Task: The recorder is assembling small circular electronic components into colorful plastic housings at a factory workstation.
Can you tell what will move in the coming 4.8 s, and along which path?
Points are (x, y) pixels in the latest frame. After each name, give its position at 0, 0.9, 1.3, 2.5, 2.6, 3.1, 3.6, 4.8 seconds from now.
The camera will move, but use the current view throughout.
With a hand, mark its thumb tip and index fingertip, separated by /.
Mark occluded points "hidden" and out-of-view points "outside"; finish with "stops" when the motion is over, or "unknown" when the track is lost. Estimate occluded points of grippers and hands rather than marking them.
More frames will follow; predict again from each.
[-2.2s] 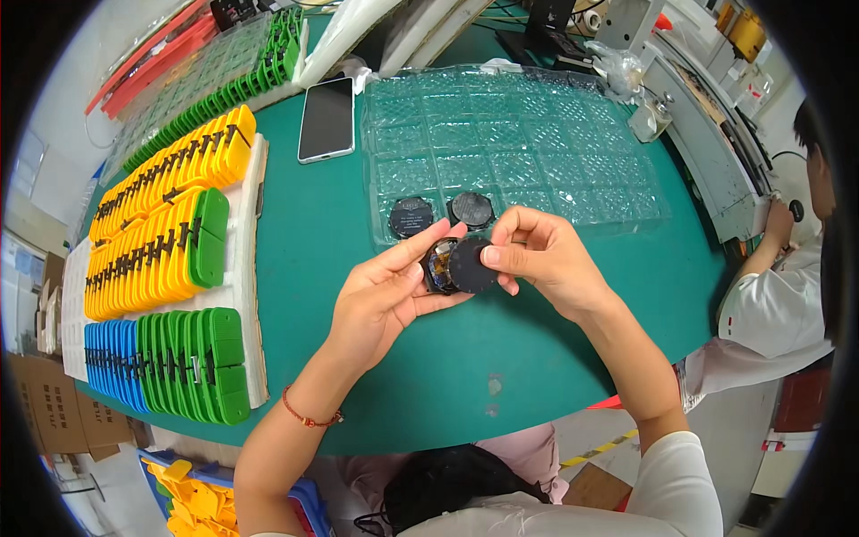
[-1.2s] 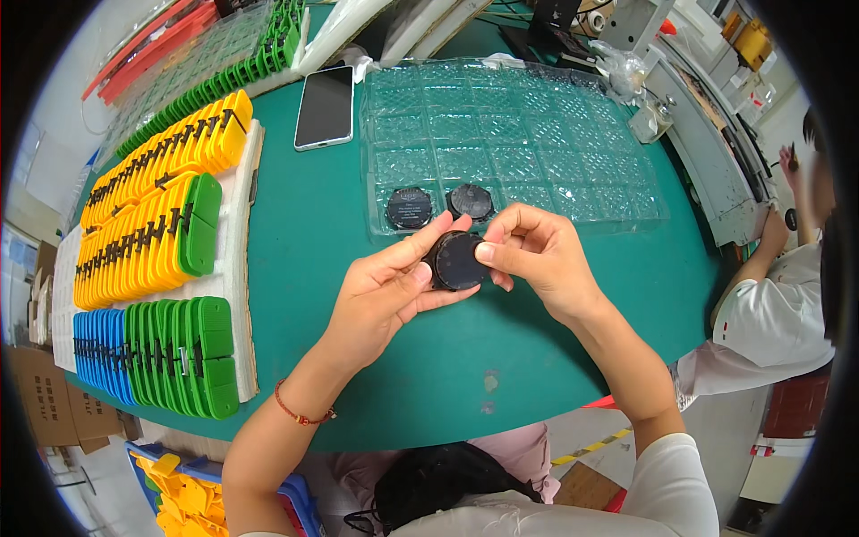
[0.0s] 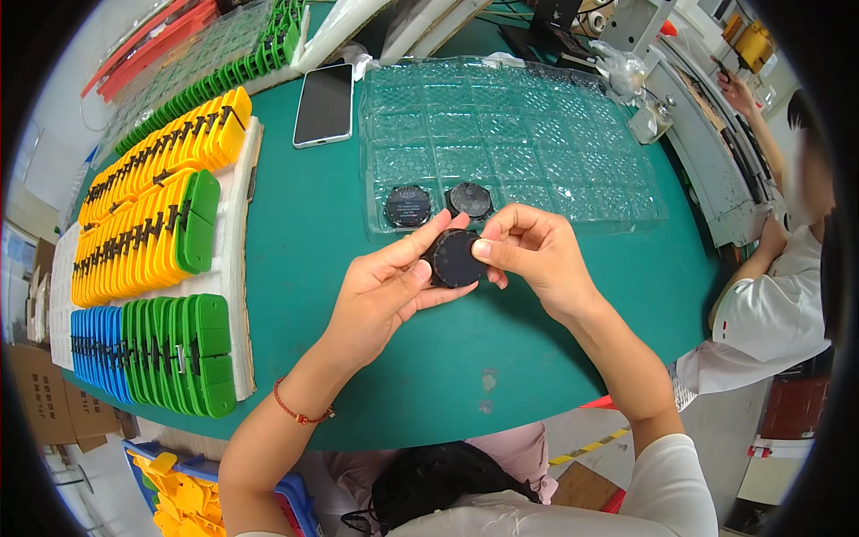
round black watch case: hidden (446, 262) (460, 273) (476, 306) (477, 304) (454, 284) (462, 293) (457, 276)
round black watch screen: (459, 258) (448, 260) (457, 267) (474, 301) (475, 298) (454, 281) (462, 293) (457, 276)
right hand: (478, 247)/(484, 245) (472, 263)/(489, 247) (465, 280)/(468, 256) (473, 318)/(491, 292) (475, 317)/(493, 291) (449, 319)/(473, 248) (458, 311)/(468, 281) (452, 299)/(462, 255)

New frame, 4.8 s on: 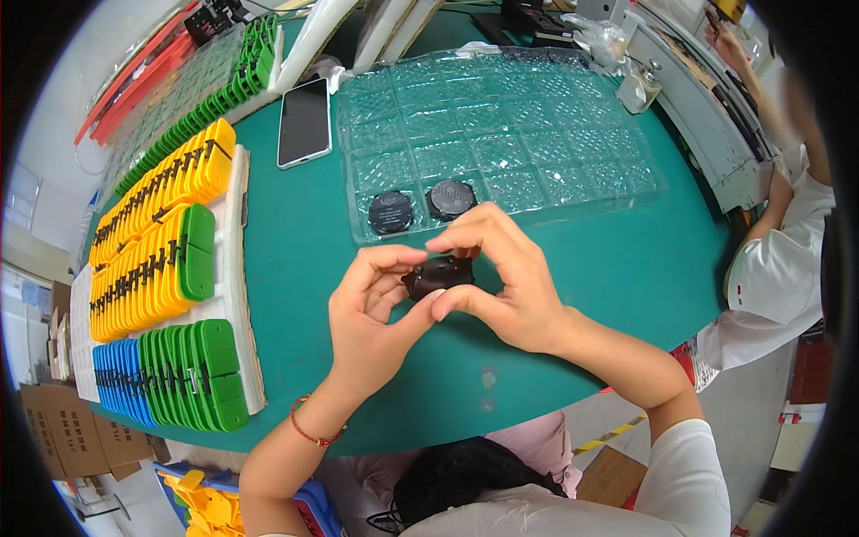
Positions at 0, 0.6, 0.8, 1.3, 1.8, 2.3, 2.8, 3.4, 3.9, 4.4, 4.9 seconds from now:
round black watch case: (439, 277) (430, 270) (432, 273) (432, 280) (433, 281) (432, 282) (429, 274) outside outside outside outside
round black watch screen: (439, 277) (430, 270) (432, 273) (432, 280) (433, 281) (432, 282) (429, 274) outside outside outside outside
left hand: (439, 296)/(415, 257) (421, 278)/(415, 257) (423, 278)/(414, 263) (419, 286)/(410, 273) (420, 287)/(411, 272) (418, 289)/(413, 270) (419, 287)/(411, 266) outside outside outside outside
right hand: (436, 301)/(440, 255) (446, 262)/(442, 249) (447, 267)/(446, 255) (448, 273)/(449, 264) (449, 275)/(451, 265) (448, 277)/(450, 267) (446, 270)/(454, 257) outside/(256, 535) (255, 503)/(243, 496) (182, 497)/(175, 491) (224, 507)/(214, 506)

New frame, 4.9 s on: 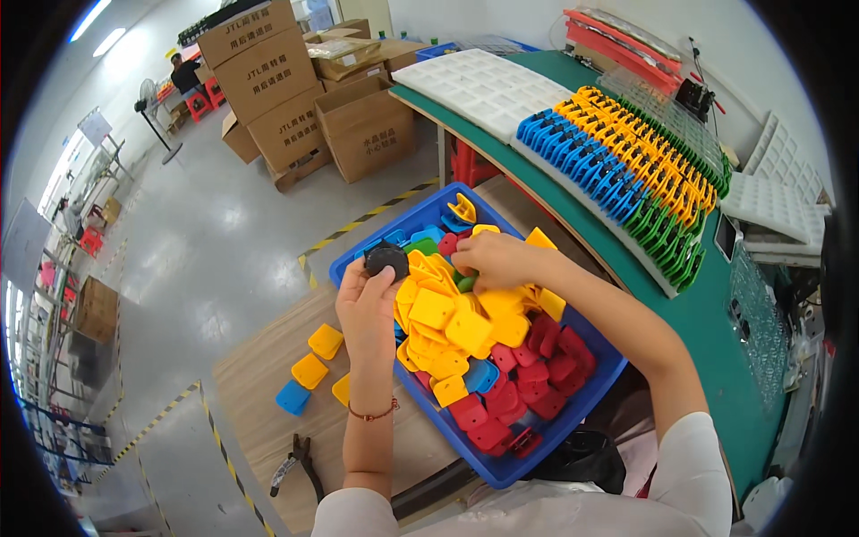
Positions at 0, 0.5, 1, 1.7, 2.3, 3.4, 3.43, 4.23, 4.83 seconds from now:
round black watch case: (387, 263) (414, 268) (406, 263) (423, 267) hidden hidden hidden hidden hidden
round black watch screen: (387, 263) (414, 268) (406, 263) (423, 267) hidden hidden hidden hidden hidden
green plastic clip: (466, 281) (466, 240) (434, 254) (424, 298) (587, 315) hidden hidden hidden hidden
green plastic clip: hidden hidden (444, 284) (445, 225) (621, 280) hidden hidden hidden hidden
left hand: (382, 270)/(375, 252) (414, 274)/(405, 257) (413, 276)/(393, 260) (423, 277)/(413, 257) (610, 308)/(597, 266) (683, 215)/(685, 194) (682, 214)/(686, 191) (627, 155)/(622, 129) (752, 240)/(745, 234)
right hand: (478, 286)/(469, 273) (476, 246)/(475, 226) (445, 251)/(451, 237) (453, 224)/(449, 207) (629, 262)/(624, 252) (738, 339)/(748, 328) (738, 339)/(748, 328) stops

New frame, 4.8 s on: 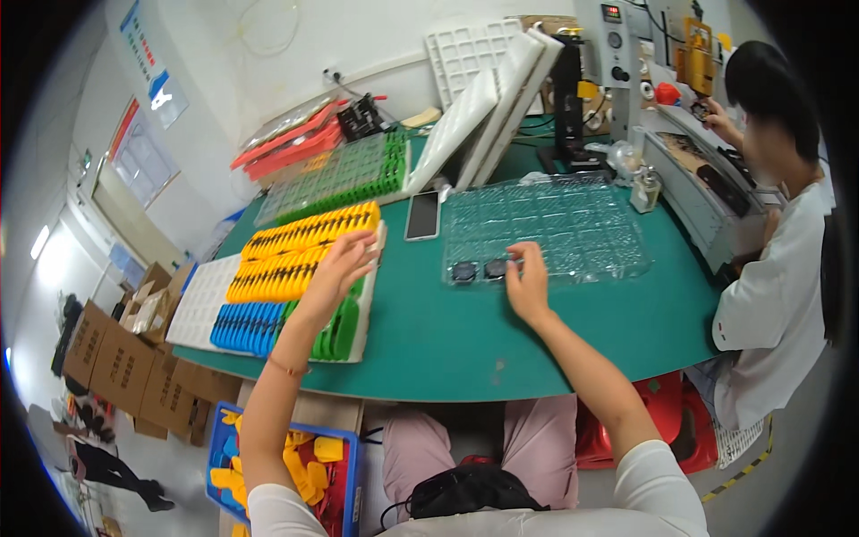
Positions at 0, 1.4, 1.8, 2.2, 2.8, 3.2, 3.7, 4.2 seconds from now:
empty white foam tray: (454, 129) (362, 49) (264, 180) (375, 98) (473, 108) (491, 118) stops
left hand: (356, 246)/(369, 234) (302, 102)/(290, 84) (167, 272)/(166, 247) (348, 186)/(332, 168) (232, 418)/(245, 407) (189, 389)/(199, 387) (219, 334)/(221, 348) (209, 344)/(202, 364)
right hand: (513, 267)/(513, 252) (498, 276)/(496, 256) (464, 221)/(438, 222) (360, 184)/(387, 158) (456, 97)/(474, 97) (392, 239)/(398, 235) (379, 277)/(389, 291) (376, 279)/(384, 291)

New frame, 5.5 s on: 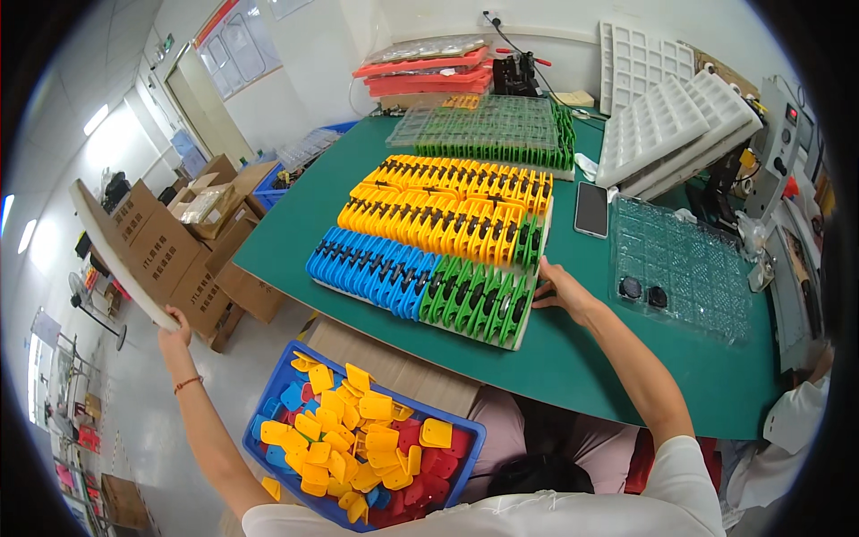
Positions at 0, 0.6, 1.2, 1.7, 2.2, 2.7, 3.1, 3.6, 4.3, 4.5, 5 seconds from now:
empty white foam tray: (121, 258) (99, 279) (111, 350) (154, 391) (412, 289) (532, 306) (501, 262) (506, 260) (496, 260) stops
foam tray loaded with colorful clips: (436, 239) (440, 236) (421, 229) (393, 215) (363, 195) stops
left hand: (162, 319)/(163, 307) (146, 328)/(143, 317) (164, 419)/(160, 409) (229, 499)/(228, 480) (318, 439)/(311, 419) (400, 333)/(405, 325) (371, 307)/(373, 306) (486, 358)/(485, 321) (541, 448)/(569, 412) outside unknown
right hand: (542, 258)/(536, 278) (532, 258)/(529, 280) (485, 244)/(475, 256) (436, 228)/(434, 232) (473, 246)/(451, 253) (635, 294)/(601, 305) (575, 279)/(561, 280) (566, 284)/(577, 284) (690, 438)/(703, 421) (664, 533)/(674, 520) (646, 528)/(649, 509)

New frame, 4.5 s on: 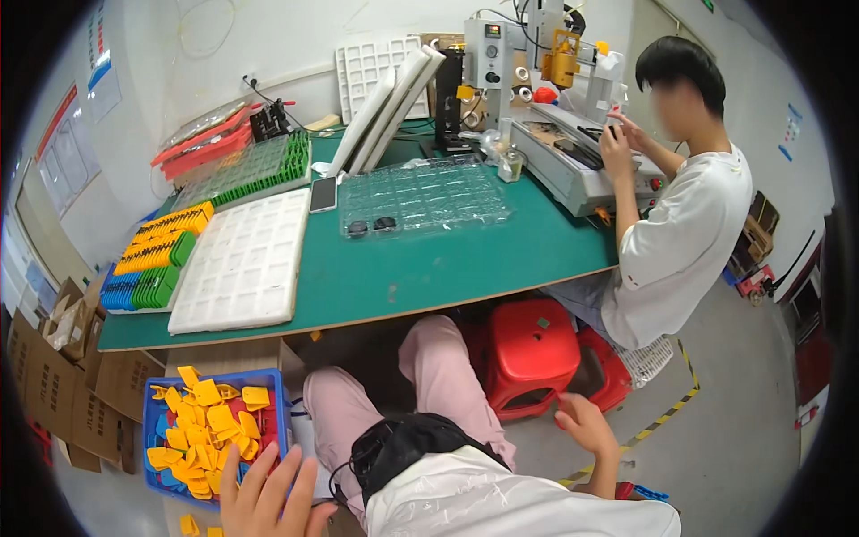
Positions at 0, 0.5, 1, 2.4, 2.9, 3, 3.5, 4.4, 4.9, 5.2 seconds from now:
left hand: (317, 504)/(310, 461) (364, 493)/(367, 487) (288, 333)/(282, 347) (374, 234)/(371, 220) (378, 231)/(375, 226) stops
right hand: (559, 419)/(562, 402) (491, 414)/(470, 393) (504, 367)/(502, 344) (386, 228)/(388, 207) (385, 228)/(387, 208) (387, 228)/(389, 207) (386, 231)/(388, 208) (383, 229)/(386, 211) (389, 223)/(390, 211) (388, 221)/(388, 211)

